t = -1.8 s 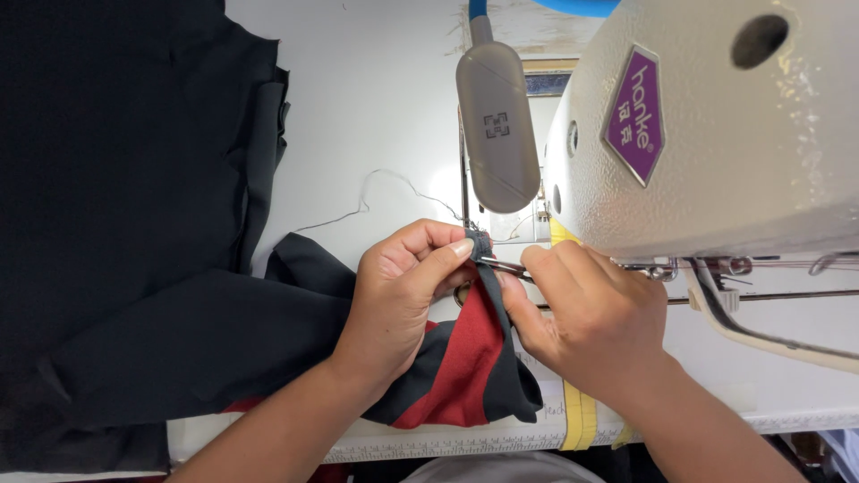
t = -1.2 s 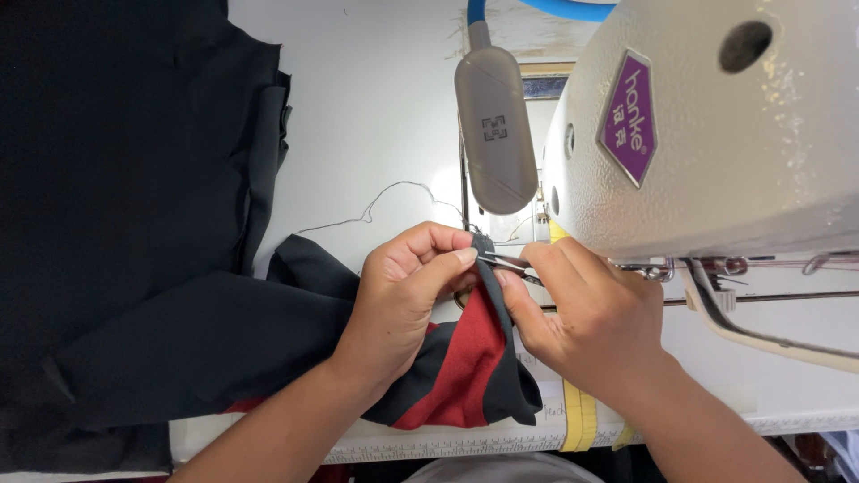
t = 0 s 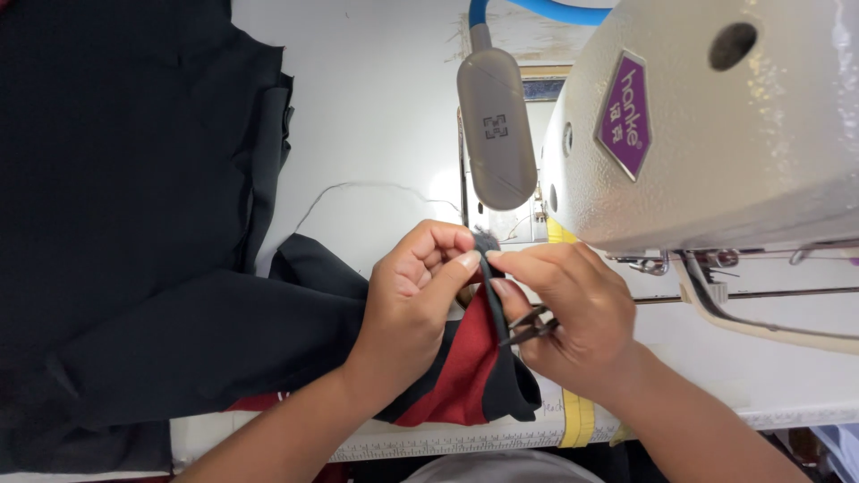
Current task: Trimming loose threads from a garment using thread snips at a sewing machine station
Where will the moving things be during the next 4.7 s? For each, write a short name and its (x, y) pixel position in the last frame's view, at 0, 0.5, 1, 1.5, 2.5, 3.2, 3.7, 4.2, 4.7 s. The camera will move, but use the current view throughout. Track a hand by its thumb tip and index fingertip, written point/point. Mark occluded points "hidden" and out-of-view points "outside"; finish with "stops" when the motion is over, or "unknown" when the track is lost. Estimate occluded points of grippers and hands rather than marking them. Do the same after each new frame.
metal thread snips: (530, 326) (520, 368) (557, 308) (556, 292) (549, 318) (566, 281) (552, 293) (572, 263) (560, 274)
left hand: (472, 258)/(475, 256) (461, 245)/(464, 247) (468, 269)/(484, 253) (477, 266)/(476, 243) (474, 258)/(461, 234) (473, 257)/(458, 230) (481, 274)/(476, 242) (486, 266)/(475, 237) (489, 265)/(477, 241)
right hand: (503, 277)/(495, 259) (491, 314)/(493, 311) (514, 271)/(512, 274) (522, 257)/(522, 270) (511, 275)/(504, 283) (530, 258)/(519, 270) (521, 260)/(515, 278) (524, 261)/(518, 279) (514, 262)/(515, 276)

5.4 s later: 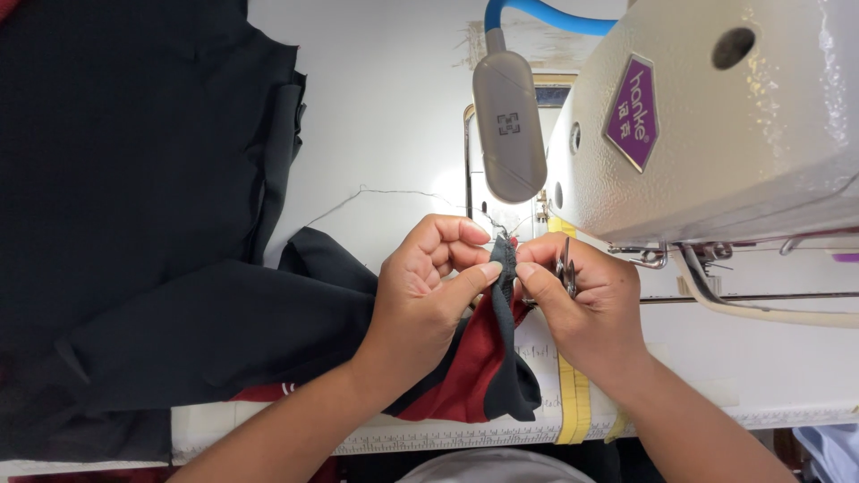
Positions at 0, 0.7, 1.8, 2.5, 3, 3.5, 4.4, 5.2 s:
metal thread snips: (566, 271) (567, 271) (561, 272) (562, 268) (562, 265) (550, 271) (520, 259) (515, 257)
left hand: (492, 266)/(485, 245) (494, 268)/(483, 248) (489, 270)/(481, 254) (488, 270)/(481, 254) (488, 278)/(483, 258) (479, 265)/(471, 253) (472, 252)/(459, 232) (468, 253)/(459, 234)
right hand: (523, 263)/(520, 280) (523, 265)/(522, 278) (519, 266)/(515, 278) (522, 266)/(521, 280) (517, 261)/(519, 276) (511, 269)/(514, 286) (511, 257)/(532, 259) (509, 252)/(538, 270)

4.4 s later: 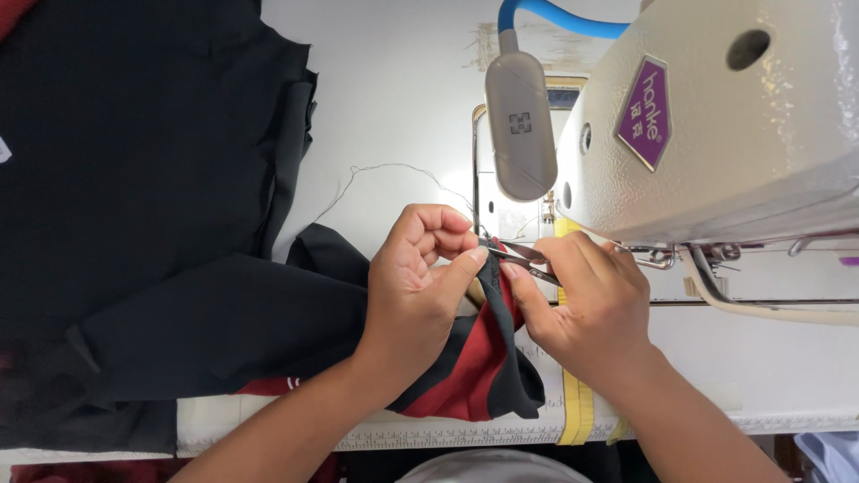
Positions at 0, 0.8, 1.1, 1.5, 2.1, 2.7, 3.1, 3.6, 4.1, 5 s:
metal thread snips: (526, 260) (522, 258) (526, 253) (537, 255) (522, 253) (531, 255) (540, 323) (599, 369) (573, 309) (577, 278)
black and red garment: (475, 358) (473, 355) (474, 353) (474, 352) (473, 353) (474, 359) (473, 374) (493, 416) (477, 371) (487, 363)
left hand: (479, 253)/(467, 233) (475, 253)/(467, 234) (477, 250)/(465, 230) (473, 248)/(459, 225) (477, 254)/(469, 231) (476, 252)/(460, 229) (472, 249)/(452, 225) (519, 349)/(538, 294) (502, 267)/(485, 269) (505, 257)/(507, 233)
right hand: (517, 259)/(538, 261) (516, 254)/(544, 272) (514, 249)/(542, 264) (522, 255)/(546, 259) (513, 251)/(538, 264) (516, 261)/(535, 272) (481, 307)/(504, 289) (537, 344)/(537, 352) (523, 319)/(524, 318) (534, 256)/(532, 271)

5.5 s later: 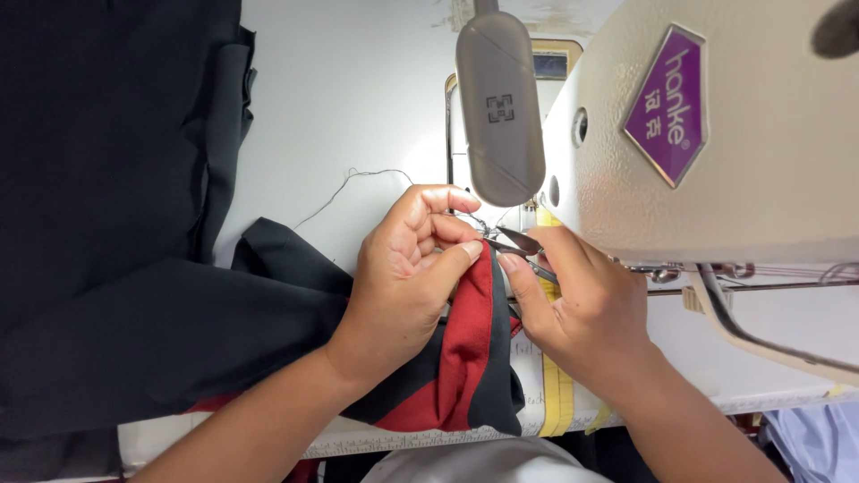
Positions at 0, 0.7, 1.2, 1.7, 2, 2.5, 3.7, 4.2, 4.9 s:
metal thread snips: (529, 254) (536, 264) (532, 263) (534, 271) (535, 272) (535, 273) (532, 275) (529, 271) (550, 260)
black and red garment: (463, 354) (466, 359) (464, 359) (464, 362) (464, 363) (463, 365) stops
left hand: (473, 244)/(473, 212) (490, 262)/(488, 222) (484, 259)/(478, 216) (482, 259)/(478, 218) (481, 260)/(480, 220) (480, 261)/(482, 222) (478, 269)/(490, 223) (477, 266)/(486, 222) (484, 255)/(468, 217)
right hand: (516, 254)/(532, 252) (527, 250)/(561, 280) (527, 250)/(556, 276) (525, 257)/(565, 292) (527, 256)/(566, 289) (530, 256)/(571, 297) (525, 263)/(565, 297) (521, 268)/(562, 293) (518, 270)/(545, 278)

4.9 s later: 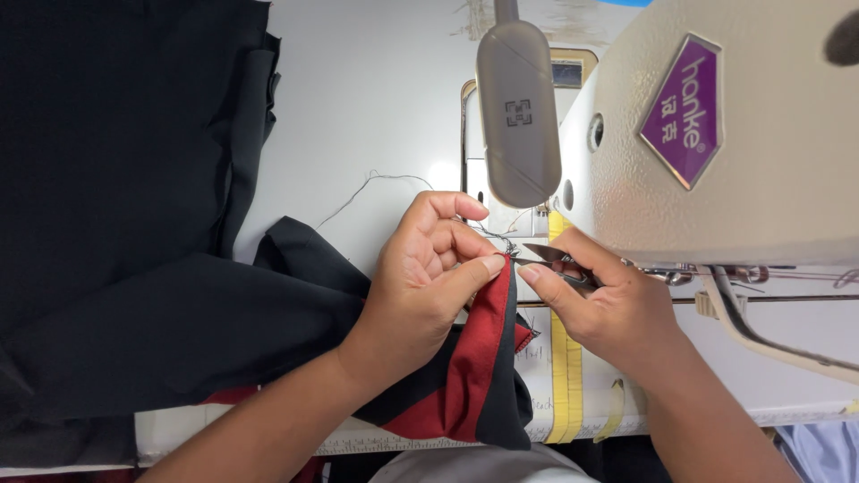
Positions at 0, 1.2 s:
right hand: (529, 274)/(556, 284) (541, 263)/(583, 292)

